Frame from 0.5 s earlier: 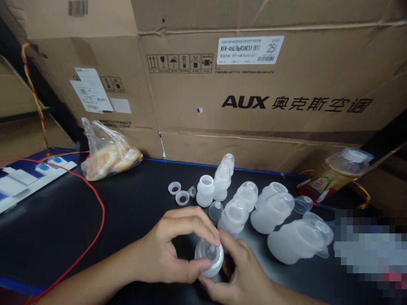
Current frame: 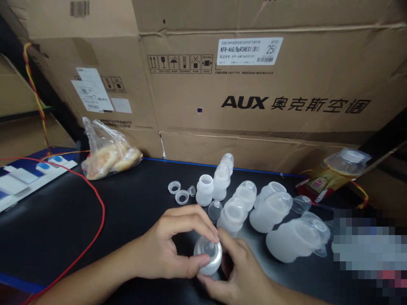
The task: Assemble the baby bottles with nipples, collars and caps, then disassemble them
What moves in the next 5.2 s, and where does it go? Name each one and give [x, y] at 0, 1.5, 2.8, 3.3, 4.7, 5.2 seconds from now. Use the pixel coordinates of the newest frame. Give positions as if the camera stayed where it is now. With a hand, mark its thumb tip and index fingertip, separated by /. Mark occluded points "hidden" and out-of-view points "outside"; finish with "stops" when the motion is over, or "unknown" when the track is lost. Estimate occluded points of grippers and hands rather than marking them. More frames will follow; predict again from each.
frosted baby bottle with collar: [207, 256] [206, 285] [207, 265] [206, 264] [212, 263] [212, 279]
clear silicone nipple: [209, 249] [209, 277] [212, 253] [209, 254] hidden [214, 275]
clear dome bottle cap: [215, 210] hidden [210, 247] [206, 254] [211, 252] [220, 271]
left hand: [213, 267]/[221, 246] [211, 224]/[224, 204] [209, 288]/[225, 238] [227, 293]/[233, 236] [214, 271]/[240, 260] outside/[247, 283]
right hand: [200, 278]/[205, 255] outside/[215, 279] [206, 283]/[222, 250] [201, 292]/[210, 250] [198, 282]/[207, 233] outside/[220, 270]

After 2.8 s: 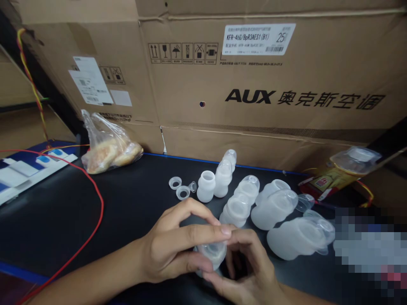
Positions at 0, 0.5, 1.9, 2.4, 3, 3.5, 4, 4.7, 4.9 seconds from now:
frosted baby bottle with collar: [209, 262] [207, 260] [213, 260] [213, 275] [219, 265] [214, 259] [213, 264] [215, 260] [213, 259]
clear silicone nipple: [213, 250] [210, 251] hidden [216, 272] [218, 260] [220, 252] [218, 254] [218, 242] [215, 252]
clear dome bottle cap: [213, 246] [209, 253] [215, 250] [219, 272] [224, 250] [220, 254] [218, 256] [218, 246] [216, 255]
left hand: [212, 287]/[229, 236] [230, 291]/[236, 234] [217, 270]/[244, 259] outside/[252, 283] [223, 279]/[253, 260] outside/[246, 255] outside/[247, 259] [233, 296]/[238, 251] outside/[237, 276]
right hand: [207, 279]/[224, 247] [202, 288]/[211, 246] [199, 278]/[208, 229] [193, 304]/[221, 266] [200, 273]/[225, 254] [206, 270]/[227, 255] [198, 282]/[217, 251] [202, 275]/[224, 253] [204, 279]/[221, 258]

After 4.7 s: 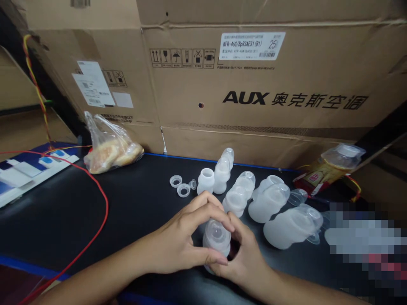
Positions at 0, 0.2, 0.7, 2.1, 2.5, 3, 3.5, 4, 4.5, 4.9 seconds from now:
frosted baby bottle with collar: [215, 249] [213, 248] [213, 249] [215, 247] [214, 248] [213, 249] [211, 254] [211, 261] [212, 260] [212, 254]
clear silicone nipple: [218, 233] [215, 242] [219, 240] [220, 238] [219, 237] [218, 239] [215, 241] [216, 253] [216, 253] [216, 246]
clear dome bottle cap: [218, 235] [216, 242] [219, 241] [220, 239] [218, 239] [217, 241] [215, 243] [216, 255] [215, 254] [216, 247]
left hand: [231, 276]/[235, 236] [230, 285]/[234, 256] [234, 298]/[235, 236] [228, 289]/[229, 207] [233, 289]/[239, 229] [228, 281]/[231, 220] [223, 286]/[235, 239] outside/[240, 254] outside/[247, 250] [226, 295]/[234, 237]
right hand: [203, 263]/[223, 242] [205, 266]/[220, 247] [200, 274]/[220, 245] [204, 268]/[223, 242] [200, 276]/[218, 240] [202, 275]/[222, 242] [202, 285]/[211, 240] [204, 304]/[202, 249] [204, 301]/[204, 250] [201, 290]/[214, 246]

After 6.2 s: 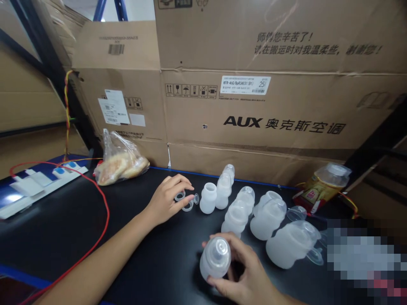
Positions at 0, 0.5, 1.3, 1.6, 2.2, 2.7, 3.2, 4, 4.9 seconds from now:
clear silicone nipple: [219, 251] [217, 239] stops
clear dome bottle cap: [218, 252] [216, 241] stops
translucent collar ring: [187, 205] [187, 205] [187, 205] [187, 205] hidden hidden [182, 201] [199, 178] [211, 187]
left hand: [191, 196]/[191, 192] [199, 210]/[198, 195] [198, 205]/[198, 197] [198, 206]/[198, 198] [198, 201]/[197, 194] [196, 197]/[194, 190] [186, 201]/[182, 193] [199, 184]/[193, 162] [215, 195]/[210, 189]
right hand: [205, 292]/[208, 247] [211, 276]/[218, 226] [217, 274]/[228, 232] [216, 272]/[229, 231] [216, 273]/[229, 232] [217, 273]/[229, 233] [217, 274]/[228, 233] [219, 272]/[228, 233] [219, 268]/[228, 234]

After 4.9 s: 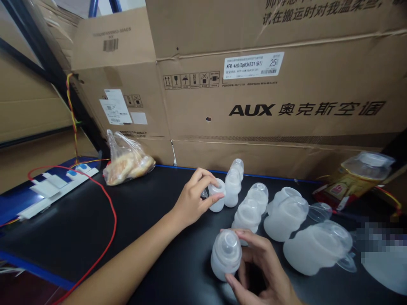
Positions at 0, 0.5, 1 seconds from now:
frosted baby bottle with collar: [225, 261] [225, 261] [229, 253]
clear silicone nipple: [229, 242] [229, 243] [235, 237]
translucent collar ring: [216, 186] [221, 196] [210, 202]
small frosted baby bottle: [216, 199] [220, 210] [211, 216]
left hand: [222, 193]/[216, 186] [228, 207]/[221, 199] [216, 214]/[209, 208]
right hand: [229, 273]/[238, 237] [231, 273]/[238, 237] [236, 265]/[246, 235]

